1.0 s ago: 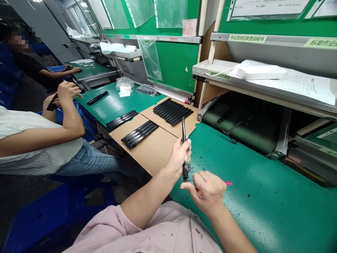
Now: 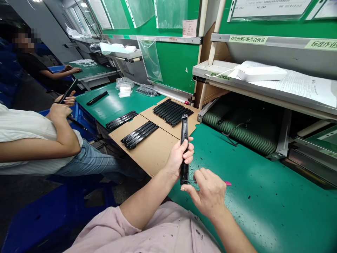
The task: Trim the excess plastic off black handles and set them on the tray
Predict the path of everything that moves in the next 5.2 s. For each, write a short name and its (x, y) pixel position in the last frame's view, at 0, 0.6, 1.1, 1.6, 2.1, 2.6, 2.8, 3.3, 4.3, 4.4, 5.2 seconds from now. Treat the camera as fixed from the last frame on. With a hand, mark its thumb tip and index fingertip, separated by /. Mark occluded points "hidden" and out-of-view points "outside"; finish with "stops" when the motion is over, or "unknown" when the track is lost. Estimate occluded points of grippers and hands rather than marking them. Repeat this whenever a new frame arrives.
long black plastic handle: (184, 149) (187, 150) (183, 145) (187, 153) (184, 150) (189, 154) (192, 157) (189, 160) (186, 155) (187, 154) (182, 154)
pink-handled trimming knife: (209, 183) (209, 168) (204, 184) (208, 187) (208, 188) (207, 187) (206, 188) (204, 187) (218, 183) (210, 186) (198, 186)
left hand: (188, 140)/(192, 139) (190, 139)/(194, 144) (185, 138)/(189, 147) (192, 144)/(192, 154) (187, 139)/(193, 141) (190, 142)/(200, 143) (192, 145)/(202, 146) (189, 145)/(197, 147) (184, 142)/(191, 141) (186, 143)/(193, 142) (181, 141)/(187, 153)
right hand: (182, 187)/(196, 186) (201, 168)/(198, 171) (195, 182)/(194, 180) (200, 180)/(197, 182) (198, 184)/(194, 193) (196, 185)/(191, 181) (194, 187)/(189, 185) (198, 184)/(197, 182) (208, 180)/(206, 183) (199, 185)/(201, 187) (191, 186)/(194, 188)

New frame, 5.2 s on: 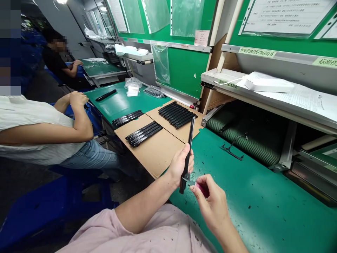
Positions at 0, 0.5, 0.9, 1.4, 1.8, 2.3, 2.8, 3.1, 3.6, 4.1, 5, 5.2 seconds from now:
long black plastic handle: (187, 155) (187, 157) (186, 154) (185, 152) (177, 166) (174, 175) (183, 147) (188, 157) (190, 159) (191, 159) (201, 174) (202, 167)
pink-handled trimming knife: (201, 188) (206, 180) (229, 167) (229, 177) (236, 176) (218, 177) (208, 177) (201, 177) (201, 184) (204, 183) (241, 144) (235, 159)
left hand: (188, 142)/(192, 154) (192, 147)/(191, 160) (192, 153)/(194, 161) (196, 154)/(199, 156) (199, 161)/(199, 164) (198, 167)/(200, 168) (189, 140)/(190, 148) (188, 139)/(193, 150) (190, 139)/(195, 152) (193, 140)/(196, 152) (213, 177)/(205, 179) (203, 175)/(198, 174)
right hand: (194, 187)/(196, 189) (197, 173)/(198, 176) (218, 163)/(217, 161) (215, 169)/(213, 168) (227, 169)/(225, 158) (213, 169)/(212, 161) (214, 175)/(207, 179) (187, 186)/(195, 178) (184, 186)/(195, 188) (201, 182)/(198, 175) (240, 141)/(230, 138) (223, 159)/(216, 154)

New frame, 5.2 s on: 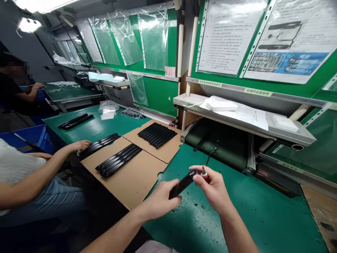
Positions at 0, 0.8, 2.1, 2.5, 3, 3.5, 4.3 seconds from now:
long black plastic handle: (178, 188) (169, 186) (168, 179) (167, 169) (166, 169) (167, 170) (178, 187)
pink-handled trimming knife: (204, 174) (191, 201) (192, 192) (177, 214) (187, 201) (181, 205) (211, 162)
left hand: (181, 197)/(176, 197) (175, 186)/(168, 193) (169, 175)/(171, 174) (167, 163)/(172, 162) (164, 156)/(171, 165) (166, 157)/(171, 166) (177, 173)/(183, 186)
right hand: (193, 176)/(189, 171) (176, 208)/(191, 207) (180, 189)/(181, 196) (169, 206)/(173, 221) (158, 216)/(174, 204) (177, 205)/(175, 197) (204, 161)/(207, 154)

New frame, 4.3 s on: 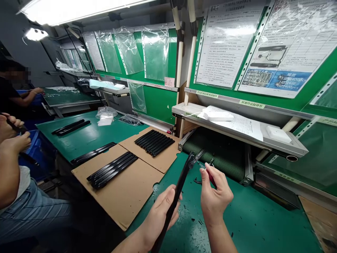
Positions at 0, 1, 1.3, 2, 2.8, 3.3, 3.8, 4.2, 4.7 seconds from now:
long black plastic handle: (174, 201) (172, 223) (171, 227) (122, 192) (137, 212) (141, 208) (159, 215) (165, 233) (155, 234)
pink-handled trimming knife: (209, 174) (217, 193) (215, 208) (164, 240) (186, 230) outside (195, 221) (197, 214) (196, 194)
left hand: (174, 186)/(180, 200) (174, 209)/(180, 229) (167, 216)/(177, 225) (122, 180)/(131, 186) (146, 192)/(154, 195) (141, 186)/(153, 194) (157, 236)/outside outside (155, 226)/outside
right hand: (202, 173)/(204, 166) (205, 184)/(203, 178) (207, 186)/(200, 185) (152, 236)/(150, 220) (178, 218)/(161, 225) outside (182, 215)/(185, 200) (181, 203)/(181, 202) (185, 186)/(187, 177)

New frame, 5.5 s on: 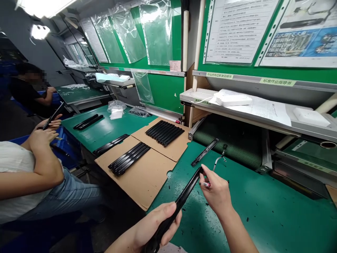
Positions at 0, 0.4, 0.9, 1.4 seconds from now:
long black plastic handle: (175, 209) (154, 178) (147, 156) (142, 153)
pink-handled trimming knife: (207, 185) (199, 184) (175, 186) (153, 170)
left hand: (177, 202)/(181, 223) (156, 167)/(165, 178) (147, 151)/(152, 157) (144, 142)/(144, 152)
right hand: (203, 175)/(201, 164) (192, 180)/(192, 175) (165, 179)/(166, 182) (141, 166)/(144, 170)

